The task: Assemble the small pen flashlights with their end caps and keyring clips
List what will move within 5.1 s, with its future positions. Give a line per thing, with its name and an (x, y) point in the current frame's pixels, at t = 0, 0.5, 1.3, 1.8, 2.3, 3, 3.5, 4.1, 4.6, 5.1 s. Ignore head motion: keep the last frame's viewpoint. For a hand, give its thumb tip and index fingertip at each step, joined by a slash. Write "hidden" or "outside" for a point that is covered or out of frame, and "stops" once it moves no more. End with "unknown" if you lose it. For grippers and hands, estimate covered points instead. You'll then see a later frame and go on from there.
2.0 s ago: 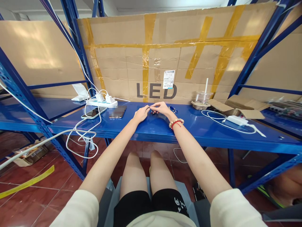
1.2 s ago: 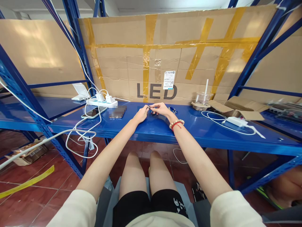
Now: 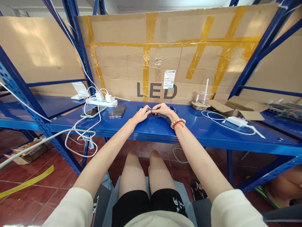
right hand: (150, 112)/(152, 111) (149, 112)/(151, 111) (149, 109)/(150, 109) (150, 110)/(150, 109) (149, 109)/(150, 109) (148, 107)/(149, 109) stops

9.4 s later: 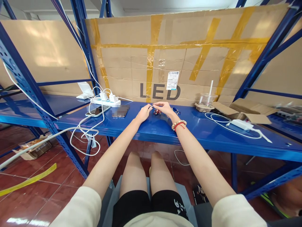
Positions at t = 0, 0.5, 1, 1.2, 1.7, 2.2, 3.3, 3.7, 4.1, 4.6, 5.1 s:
right hand: (152, 106)/(152, 105) (152, 107)/(152, 106) (151, 109)/(151, 108) (152, 111)/(153, 110) (152, 112)/(154, 112) (151, 111)/(154, 112) (151, 111)/(153, 112) (150, 110)/(154, 112) (150, 107)/(154, 112) (151, 108)/(152, 108) (152, 110)/(152, 109)

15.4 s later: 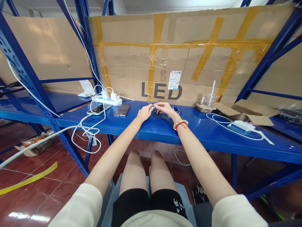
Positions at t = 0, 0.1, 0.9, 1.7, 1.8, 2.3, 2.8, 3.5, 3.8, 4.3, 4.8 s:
right hand: (153, 105)/(153, 106) (154, 104)/(154, 104) (153, 108)/(153, 106) (153, 110)/(153, 109) (153, 112)/(154, 110) (154, 112)/(155, 111) (154, 112)/(155, 112) (153, 111)/(155, 112) (152, 110)/(156, 112) (153, 107)/(154, 107) (154, 110)/(157, 110)

